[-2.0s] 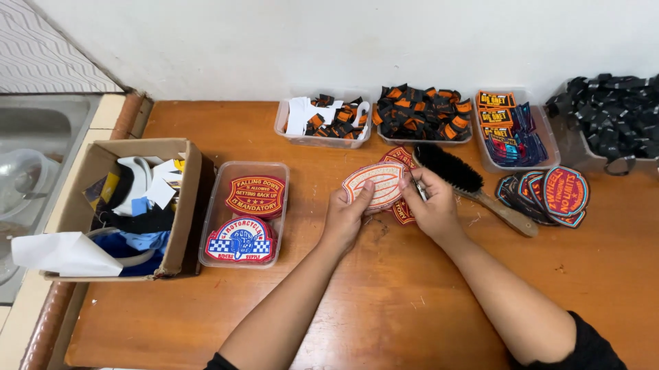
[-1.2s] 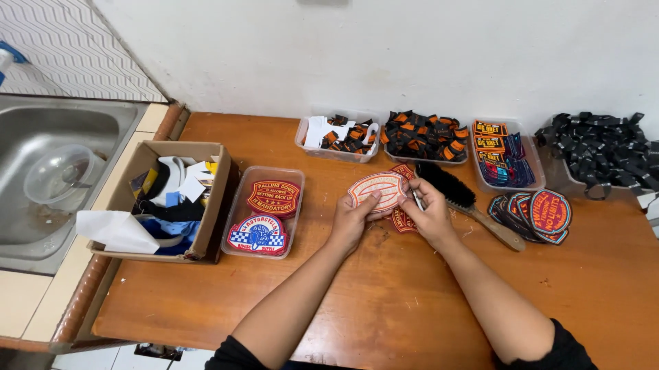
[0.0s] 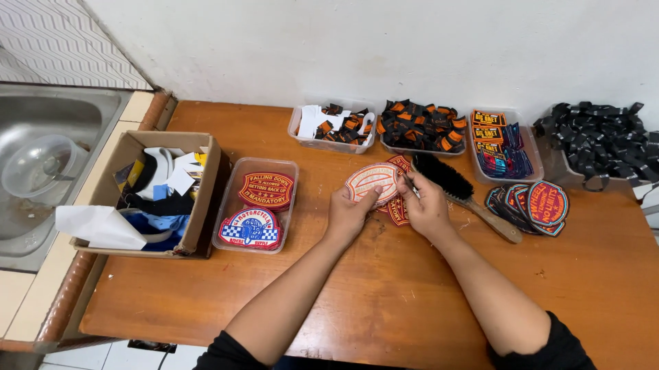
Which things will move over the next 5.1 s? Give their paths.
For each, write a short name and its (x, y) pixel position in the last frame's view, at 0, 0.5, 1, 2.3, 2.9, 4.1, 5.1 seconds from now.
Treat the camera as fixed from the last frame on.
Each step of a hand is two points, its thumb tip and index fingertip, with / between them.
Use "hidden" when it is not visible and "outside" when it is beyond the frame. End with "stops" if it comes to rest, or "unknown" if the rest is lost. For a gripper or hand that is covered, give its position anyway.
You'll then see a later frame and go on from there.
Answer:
white-backed embroidered patch with orange stitching: (374, 184) (359, 176) (362, 177) (361, 177) (362, 177) (368, 180) (370, 184)
left hand: (382, 181)/(378, 183) (363, 171)/(363, 173) (369, 173)/(368, 175) (368, 173)/(368, 174) (370, 174)/(369, 175) (377, 175)/(376, 176) (377, 179)/(377, 180)
right hand: (400, 183)/(398, 184) (396, 188)/(400, 180) (396, 184)/(398, 180) (397, 184)/(399, 181) (396, 182)/(399, 181) (406, 180)/(408, 174) (392, 188)/(396, 187)

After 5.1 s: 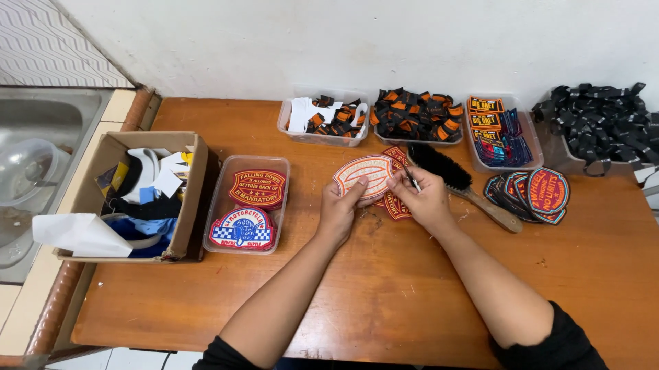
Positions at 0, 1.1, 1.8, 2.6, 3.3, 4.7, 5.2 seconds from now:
white-backed embroidered patch with orange stitching: (364, 177) (380, 188) (378, 189) (375, 190) (375, 186) (375, 178) (382, 179)
small black thread snips: (413, 181) (418, 176) (416, 179) (395, 186) (394, 184) (405, 186) (402, 192)
left hand: (371, 173)/(372, 173) (387, 189)/(388, 189) (383, 182)/(382, 183) (379, 191)/(376, 187) (383, 188)/(381, 192) (369, 176)/(377, 184) (384, 189)/(387, 187)
right hand: (387, 180)/(391, 179) (408, 170)/(401, 174) (404, 175)/(401, 182) (382, 193)/(384, 170) (389, 186)/(386, 176) (380, 194)/(393, 170) (392, 181)/(390, 186)

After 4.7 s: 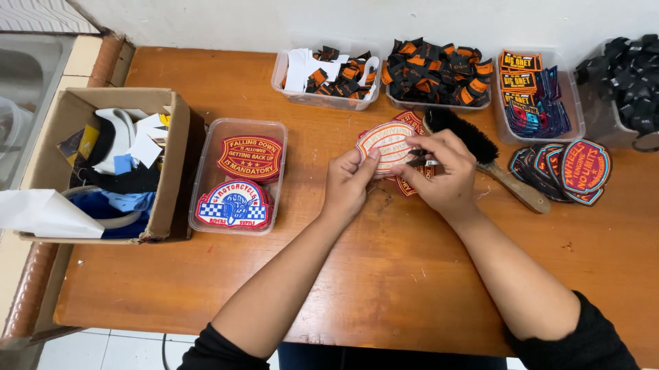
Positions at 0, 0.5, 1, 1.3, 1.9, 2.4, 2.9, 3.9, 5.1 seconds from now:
white-backed embroidered patch with orange stitching: (387, 147) (395, 148) (395, 155) (395, 162) (385, 148) (390, 153) (390, 147) (392, 146) (390, 165)
small black thread snips: (422, 157) (418, 164) (430, 159) (421, 165) (412, 154) (403, 158) (413, 151) (411, 154) (441, 158)
left hand: (380, 145)/(389, 154) (397, 160)/(400, 158) (387, 157)/(390, 129) (399, 169)/(399, 155) (376, 146)/(380, 142) (382, 153)/(384, 153) (372, 149)/(359, 118) (390, 167)/(377, 129) (347, 138)/(363, 141)
right hand: (392, 166)/(409, 138) (407, 151)/(404, 156) (410, 148)/(410, 156) (401, 156)/(403, 164) (404, 151)/(408, 148) (399, 156)/(403, 156) (404, 150)/(411, 146) (401, 150)/(407, 146) (413, 145)/(432, 159)

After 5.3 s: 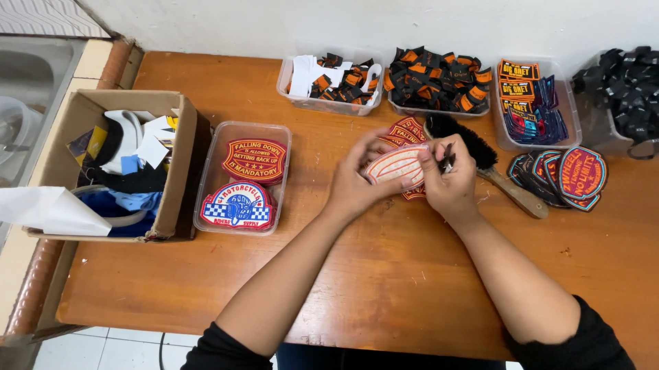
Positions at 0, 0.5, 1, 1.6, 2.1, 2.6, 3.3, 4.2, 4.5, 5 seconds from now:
white-backed embroidered patch with orange stitching: (396, 166) (394, 179) (413, 151) (399, 158) (394, 156) (372, 132) (389, 153) (385, 146) stops
small black thread snips: (447, 160) (434, 167) (468, 151) (456, 154) (457, 145) (440, 154) (413, 167) (397, 163) stops
left hand: (411, 187)/(385, 129) (380, 159)/(391, 167) (368, 151)/(381, 149) (417, 172)/(413, 177) (393, 161)/(410, 158) (358, 150)/(388, 141) (367, 133)/(403, 167) (366, 127)/(410, 151) (366, 130)/(408, 157) (368, 130)/(412, 153)
right hand: (423, 146)/(439, 160) (414, 152)/(428, 167) (447, 137)/(456, 157) (417, 156)/(443, 157) (424, 145)/(449, 155) (446, 174)/(430, 180) (404, 173)/(408, 154) (398, 166)/(398, 156) (397, 168)/(398, 157) (398, 165)/(399, 151)

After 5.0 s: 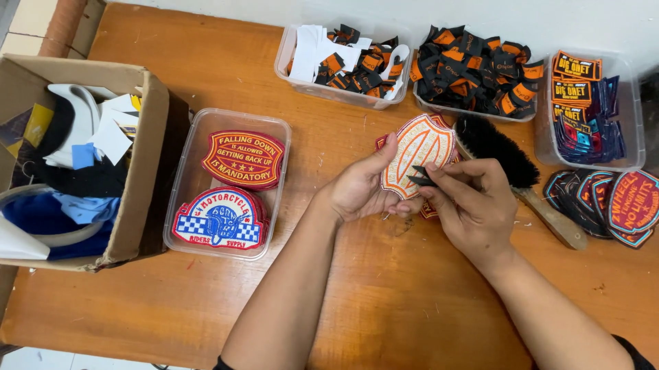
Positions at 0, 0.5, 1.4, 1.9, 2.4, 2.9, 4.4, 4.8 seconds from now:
small black thread snips: (426, 179) (427, 178) (418, 189) (434, 183) (427, 179) (422, 182) (435, 187) (440, 179)
left hand: (395, 137)/(444, 165) (391, 135)/(441, 159) (388, 135)/(442, 164) (387, 135)/(443, 158) (386, 133)/(440, 149) (386, 135)/(440, 158) (387, 133)/(443, 153) (385, 138)/(437, 161)
right hand: (428, 181)/(432, 166) (431, 183)/(433, 173) (422, 192)/(425, 191) (428, 185)/(434, 169) (428, 180)/(433, 173) (425, 185)/(429, 179) (429, 185)/(434, 175) (432, 176)/(439, 164)

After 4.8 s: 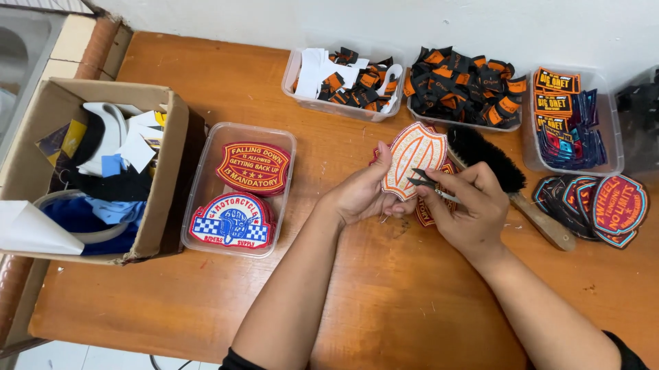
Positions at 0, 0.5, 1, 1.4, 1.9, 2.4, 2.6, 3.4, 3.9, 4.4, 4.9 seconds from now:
white-backed embroidered patch with orange stitching: (414, 160) (414, 161) (414, 155) (415, 157) (415, 154) (417, 156) (417, 156) (429, 155) (434, 157) stops
small black thread snips: (431, 184) (428, 185) (430, 182) (429, 183) (420, 181) (425, 182) (421, 181) (430, 182) (429, 179) (428, 180) (457, 179)
left hand: (382, 147)/(430, 168) (381, 147)/(431, 167) (381, 143)/(433, 174) (385, 150)/(436, 168) (386, 148)/(435, 168) (387, 148)/(437, 166) (387, 149)/(436, 169) (383, 145)/(438, 175) (397, 155)/(422, 198) (425, 198)/(424, 197) (423, 196)/(423, 195)
right hand: (424, 182)/(430, 170) (422, 184)/(426, 172) (424, 184)/(430, 169) (426, 184)/(430, 172) (424, 185)/(426, 177) (424, 185)/(428, 176) (423, 185)/(427, 181) (425, 182)/(431, 176) (426, 179)/(432, 166) (427, 177)/(430, 169) (444, 166)/(448, 159)

